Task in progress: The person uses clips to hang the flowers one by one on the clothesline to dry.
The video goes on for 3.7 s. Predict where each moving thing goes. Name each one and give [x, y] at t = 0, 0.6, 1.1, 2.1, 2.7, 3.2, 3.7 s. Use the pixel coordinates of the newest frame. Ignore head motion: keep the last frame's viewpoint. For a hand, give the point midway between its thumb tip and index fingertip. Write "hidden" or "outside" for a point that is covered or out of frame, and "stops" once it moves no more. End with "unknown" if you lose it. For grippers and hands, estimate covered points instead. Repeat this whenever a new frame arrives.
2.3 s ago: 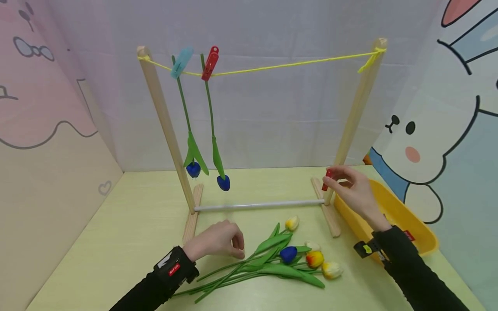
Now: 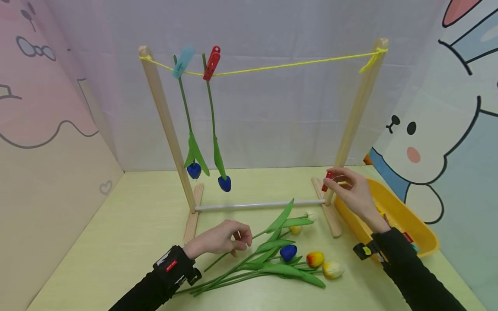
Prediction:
red clothespin: [328, 181] [330, 169] [329, 170] [328, 165] [326, 155] [325, 120] [304, 92]
white tulip: [263, 232] [259, 210] [252, 203] [253, 183] [247, 157] [245, 148] [242, 137]
left hand: [246, 248] [253, 234] [253, 219] [254, 185] [251, 156] [248, 145] [245, 134]
right hand: [327, 177] [333, 171] [335, 169] [335, 166] [332, 154] [330, 121] [309, 95]

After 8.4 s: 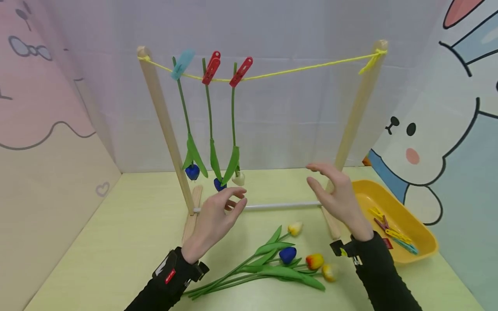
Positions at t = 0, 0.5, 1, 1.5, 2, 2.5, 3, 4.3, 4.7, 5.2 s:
yellow clothespin: [398, 236] [398, 236] [398, 236] [398, 236] [395, 231] hidden hidden [333, 199] [315, 198] [318, 201]

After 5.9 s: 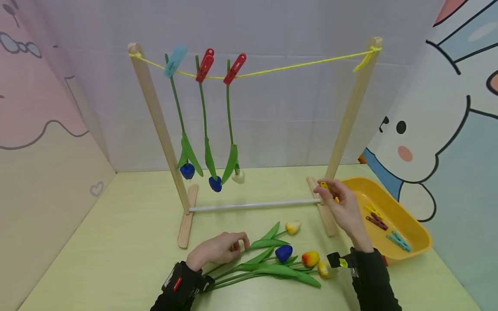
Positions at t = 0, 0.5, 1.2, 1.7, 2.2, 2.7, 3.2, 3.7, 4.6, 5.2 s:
yellow clothespin: [328, 190] [334, 184] [335, 182] [334, 182] [334, 181] [333, 181] [332, 181] [331, 180] [327, 177] [327, 164]
pale yellow tulip: [247, 251] [247, 241] [250, 227] [250, 226] [250, 224] [241, 214] [231, 204] [231, 201] [242, 185] [249, 173]
left hand: [243, 253] [246, 248] [254, 231] [252, 227] [251, 224] [247, 216] [238, 208] [236, 206] [248, 191] [254, 178]
right hand: [318, 186] [332, 179] [337, 177] [338, 177] unknown

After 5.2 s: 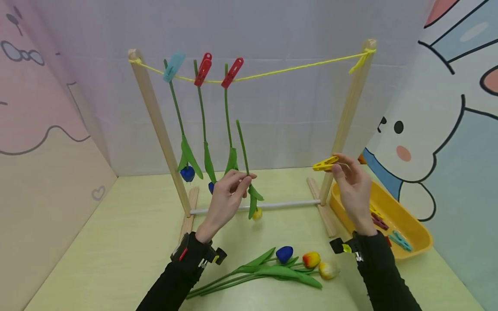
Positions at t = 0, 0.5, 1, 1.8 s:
yellow clothespin: [325, 164] [321, 148] [315, 129] [297, 97]
pale yellow tulip: [248, 175] [251, 166] [252, 157] [256, 142]
left hand: [253, 180] [255, 171] [256, 162] [260, 147]
right hand: [333, 160] [328, 144] [321, 122] [297, 91]

